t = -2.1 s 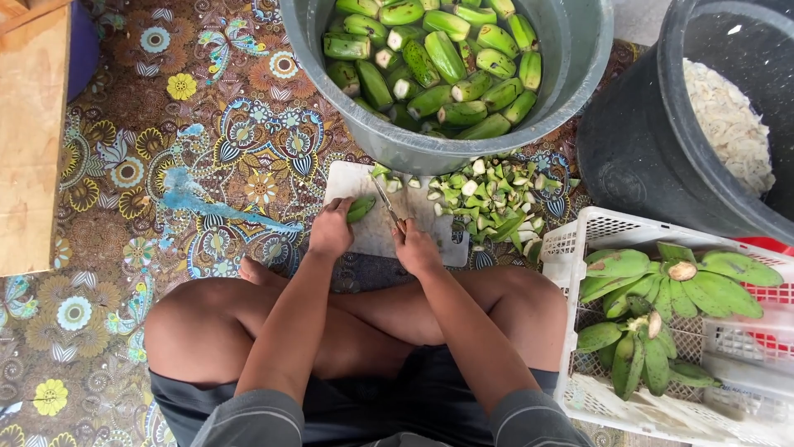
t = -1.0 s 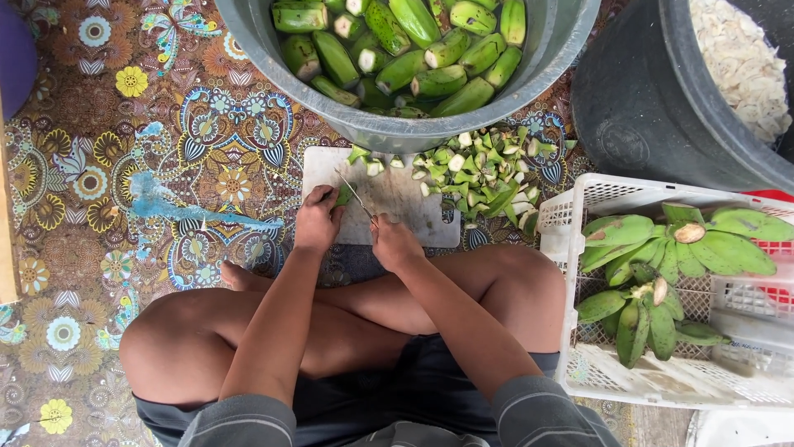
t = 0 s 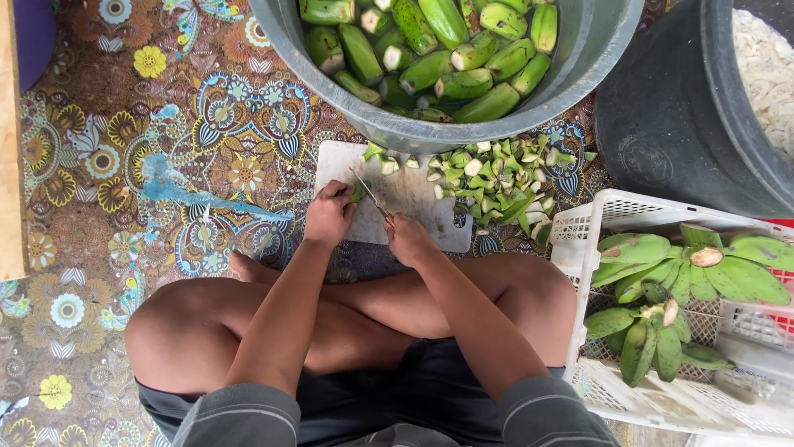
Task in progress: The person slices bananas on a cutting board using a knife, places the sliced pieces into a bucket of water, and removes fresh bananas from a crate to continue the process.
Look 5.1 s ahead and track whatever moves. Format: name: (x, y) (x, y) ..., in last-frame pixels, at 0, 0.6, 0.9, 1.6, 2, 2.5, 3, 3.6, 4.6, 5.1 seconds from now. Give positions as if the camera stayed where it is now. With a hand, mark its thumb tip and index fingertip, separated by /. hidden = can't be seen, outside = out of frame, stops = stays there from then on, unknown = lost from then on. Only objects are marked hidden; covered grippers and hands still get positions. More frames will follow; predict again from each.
knife with orange-brown handle: (373, 199) (375, 202) (387, 209) (630, 190) outside outside outside outside outside hidden
green banana: (354, 194) (354, 194) (354, 193) (347, 188) outside (379, 46) hidden hidden hidden hidden
left hand: (353, 207)/(352, 188) (356, 208)/(352, 190) (353, 207)/(349, 186) (359, 204)/(341, 183) (410, 22)/outside (372, 63)/(380, 39) (366, 71)/(379, 44) (370, 75)/(365, 65) (516, 76)/(526, 62) (640, 345)/(642, 316)
right hand: (387, 225)/(395, 231) (385, 218)/(390, 225) (409, 233)/(416, 229) (608, 245)/(632, 259) (578, 17)/(587, 38) (502, 18)/(522, 37) (495, 28)/(516, 44) (495, 31)/(514, 45) (749, 300)/(756, 309) (693, 313)/(693, 326)

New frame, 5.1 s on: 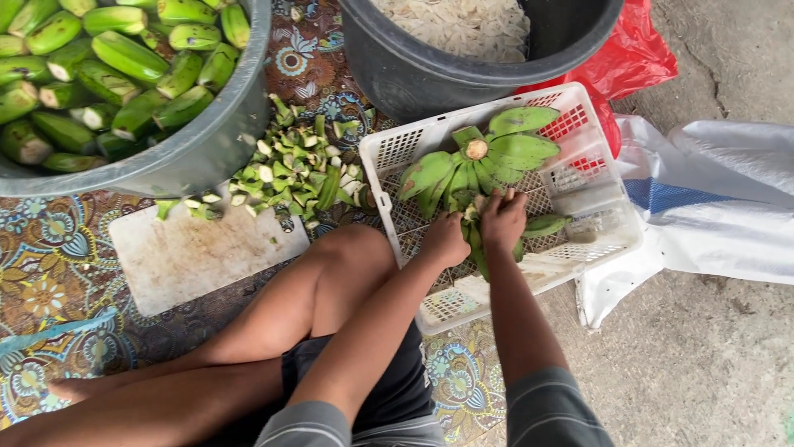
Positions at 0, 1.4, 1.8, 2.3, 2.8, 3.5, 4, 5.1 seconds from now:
knife with orange-brown handle: hidden (488, 164) (501, 167) (460, 197) (159, 241) (181, 228) (265, 200) (174, 243)
green banana: hidden (458, 229) (468, 218) (202, 225) (150, 260) (147, 270) (165, 251) (156, 240)
left hand: (463, 240)/(460, 216) (466, 224)/(455, 214) (475, 223)/(480, 216) (207, 229)/(205, 212) (167, 276)/(122, 263) (150, 289)/(135, 280) (171, 269)/(156, 255) (166, 247)/(153, 238)
right hand: (495, 191)/(504, 201) (486, 192)/(494, 200) (499, 191)/(505, 198) (446, 182)/(458, 184) (194, 261)/(209, 257) (199, 243)/(221, 257) (264, 224)/(294, 220) (203, 269)/(216, 265)

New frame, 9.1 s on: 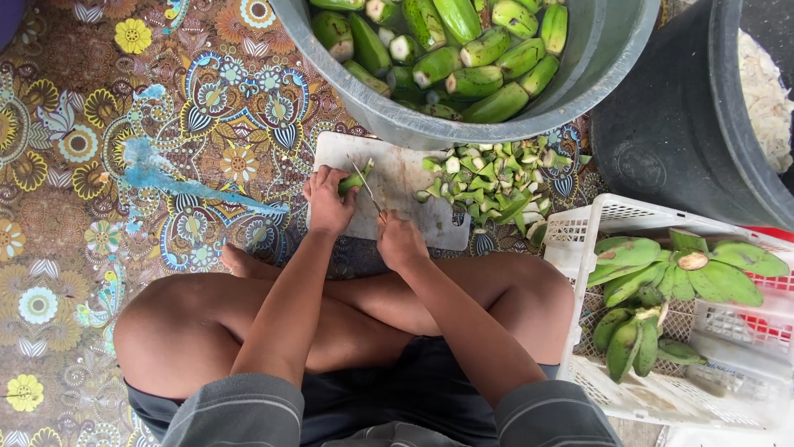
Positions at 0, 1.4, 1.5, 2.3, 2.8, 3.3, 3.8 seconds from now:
knife with orange-brown handle: (367, 186) (363, 184) (373, 191) (389, 185) (383, 193) stops
right hand: (380, 220)/(388, 224) (377, 210)/(387, 216) (387, 215)/(398, 222) (393, 213)/(404, 223) (388, 215)/(405, 223) (390, 220)/(399, 231) (389, 219)/(395, 232)

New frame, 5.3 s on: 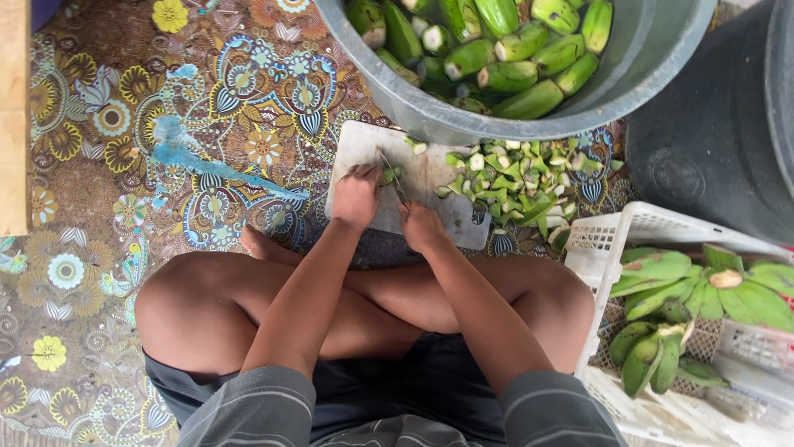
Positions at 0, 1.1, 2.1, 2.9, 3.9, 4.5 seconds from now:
knife with orange-brown handle: (395, 180) (423, 180) (582, 164) (568, 181) outside outside
green banana: (382, 178) (374, 170) (371, 168) (389, 147) (463, 21) hidden
left hand: (378, 190)/(381, 173) (376, 183)/(369, 165) (375, 178)/(370, 154) (392, 164)/(379, 125) (460, 52)/(464, 23) (425, 78)/(424, 51)
right hand: (402, 205)/(406, 217) (422, 210)/(427, 220) (577, 187)/(562, 197) (564, 197)/(544, 216) (651, 17)/(649, 23) (606, 22)/(614, 31)

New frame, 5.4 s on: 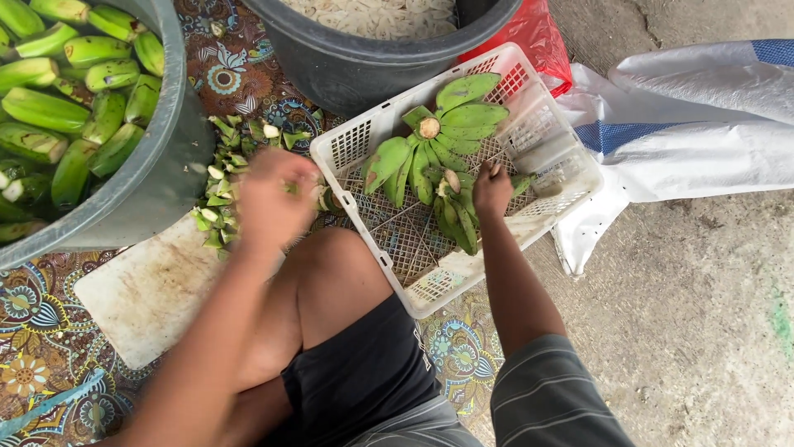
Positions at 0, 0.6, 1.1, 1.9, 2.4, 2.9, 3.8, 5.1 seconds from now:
knife with orange-brown handle: (378, 120) (493, 144) (483, 140) (467, 133) (470, 127) (471, 125) (455, 151) (266, 286)
green banana: (444, 216) (450, 206) (443, 201) (447, 214) (448, 210) (449, 211) (421, 201) (155, 309)
small bunch of green bananas: (459, 211) (459, 211) (459, 211) (455, 197) (458, 198) (457, 196) (435, 197) (375, 250)
left hand: (307, 172)/(310, 172) (472, 211)/(454, 209) (458, 211)/(439, 198) (464, 216)/(443, 206) (464, 215)/(444, 206) (473, 226)/(452, 221) (423, 213)/(417, 191) (148, 333)/(132, 309)
right hand: (481, 164)/(480, 177) (474, 166)/(475, 186) (475, 168)/(478, 186) (470, 165)/(475, 171) (470, 162)/(476, 168) (474, 163)/(477, 167) (453, 185)/(456, 192) (249, 306)/(271, 287)

